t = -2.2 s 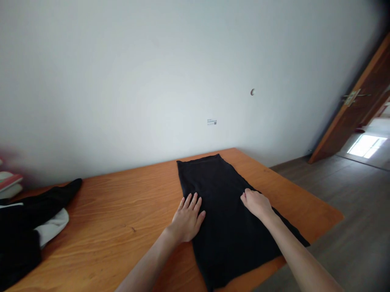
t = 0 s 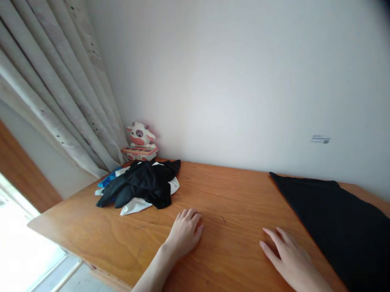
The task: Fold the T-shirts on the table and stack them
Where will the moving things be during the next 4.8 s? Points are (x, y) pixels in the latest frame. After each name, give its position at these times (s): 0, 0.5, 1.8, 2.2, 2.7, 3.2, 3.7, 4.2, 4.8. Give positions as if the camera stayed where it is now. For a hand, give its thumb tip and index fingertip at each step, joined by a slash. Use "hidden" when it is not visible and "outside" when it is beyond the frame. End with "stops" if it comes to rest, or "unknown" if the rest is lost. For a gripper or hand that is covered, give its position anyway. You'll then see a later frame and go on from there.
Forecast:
black T-shirt with white trim and red logo: (152, 185) (152, 185) (176, 187) (222, 220) (227, 223) (230, 229) (220, 227) (220, 233) (221, 241)
left hand: (200, 224)/(203, 219) (191, 209)/(191, 204) (200, 194)/(205, 188) (225, 240)/(223, 232) (201, 204)/(196, 193) (204, 210)/(200, 204) (228, 210)/(224, 226) (222, 245)/(224, 240) (217, 231)/(217, 228)

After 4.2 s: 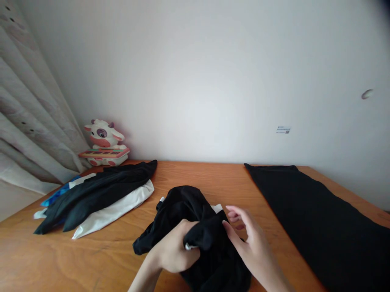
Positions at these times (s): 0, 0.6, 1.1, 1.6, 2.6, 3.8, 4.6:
black T-shirt with white trim and red logo: (198, 234) (201, 243) (186, 221) (185, 230) (212, 238) (209, 240) (212, 243)
left hand: (194, 253)/(195, 248) (187, 239)/(186, 237) (155, 201)/(154, 195) (165, 207)/(171, 196) (161, 201)/(162, 206) (155, 206)/(158, 205) (159, 212)/(158, 201)
right hand: (228, 224)/(226, 209) (231, 231)/(224, 223) (232, 233)/(224, 221) (227, 237)/(220, 232) (262, 225)/(262, 214) (270, 215)/(265, 212) (279, 228)/(272, 224)

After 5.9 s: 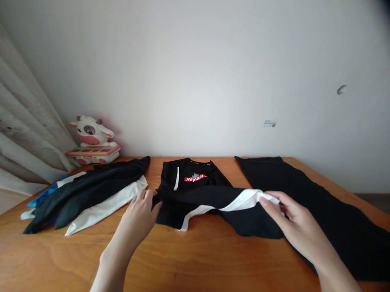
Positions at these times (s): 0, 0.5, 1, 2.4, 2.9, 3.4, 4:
black T-shirt with white trim and red logo: (204, 199) (202, 207) (198, 216) (203, 214) (202, 215) (198, 216) (197, 216)
left hand: (158, 202)/(157, 198) (167, 221)/(176, 219) unknown
right hand: (262, 203)/(260, 200) (250, 235)/(243, 231) (261, 238)/(264, 245) (241, 215)/(240, 207) (245, 213)/(246, 208) (252, 220)/(248, 213) (207, 195)/(204, 193)

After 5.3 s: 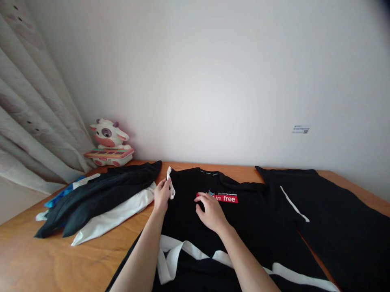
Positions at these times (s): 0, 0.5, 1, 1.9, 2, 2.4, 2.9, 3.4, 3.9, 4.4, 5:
left hand: (170, 178)/(171, 181) (165, 173)/(174, 175) (190, 190)/(191, 188) (196, 174)/(192, 170) (194, 173)/(191, 170) (192, 165)/(194, 163) (195, 210)/(190, 208) (196, 199)/(194, 201) (186, 220)/(192, 213) (185, 199)/(189, 198) (190, 209)/(186, 194)
right hand: (199, 205)/(194, 203) (198, 204)/(195, 198) (201, 201)/(196, 190) (189, 215)/(183, 194) (189, 214)/(184, 193) (197, 198)/(199, 185) (202, 198)/(202, 188) (205, 197)/(205, 192) (204, 199)/(203, 192) (206, 198)/(205, 194) (201, 202)/(205, 193)

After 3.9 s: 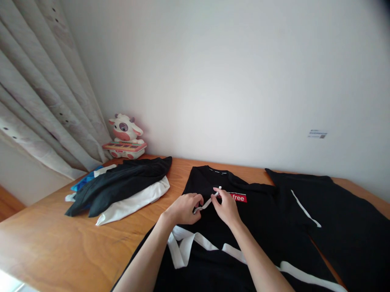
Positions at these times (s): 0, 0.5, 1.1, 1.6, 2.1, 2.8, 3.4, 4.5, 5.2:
black T-shirt with white trim and red logo: (229, 235) (232, 235) (229, 234) (230, 231) (230, 231) (227, 229) (227, 227) (240, 229) (224, 229)
left hand: (197, 212)/(203, 207) (196, 193)/(200, 193) (200, 203)/(196, 189) (198, 185)/(206, 180) (200, 174)/(204, 175) (206, 192)/(204, 183) (210, 194)/(205, 182) (237, 191)/(242, 196) (257, 229)/(262, 219)
right hand: (213, 195)/(212, 189) (216, 194)/(214, 191) (211, 198)/(215, 190) (211, 195)/(213, 192) (210, 196)/(213, 191) (213, 195)/(215, 190) (281, 195)/(296, 195) (263, 202)/(263, 206) (243, 194)/(241, 183)

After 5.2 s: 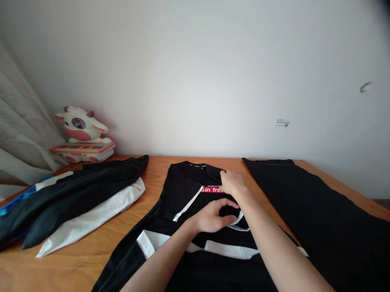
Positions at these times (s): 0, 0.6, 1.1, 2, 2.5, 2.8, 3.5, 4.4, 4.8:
black T-shirt with white trim and red logo: (204, 227) (205, 228) (201, 227) (210, 230) (217, 227) (215, 224) (218, 226) (213, 228) (213, 229)
left hand: (235, 222)/(239, 210) (239, 218)/(239, 198) (224, 205)/(229, 187) (219, 195)/(221, 194) (241, 155)/(251, 163) (250, 185)/(243, 180) (263, 198)/(253, 192) (254, 197)/(241, 182) (258, 209)/(250, 198)
right hand: (222, 188)/(220, 177) (227, 165)/(229, 167) (232, 157)/(229, 161) (252, 215)/(242, 205) (268, 196)/(261, 200) (283, 199)/(284, 197) (279, 201)/(274, 197) (248, 227)/(240, 215) (246, 234)/(236, 218)

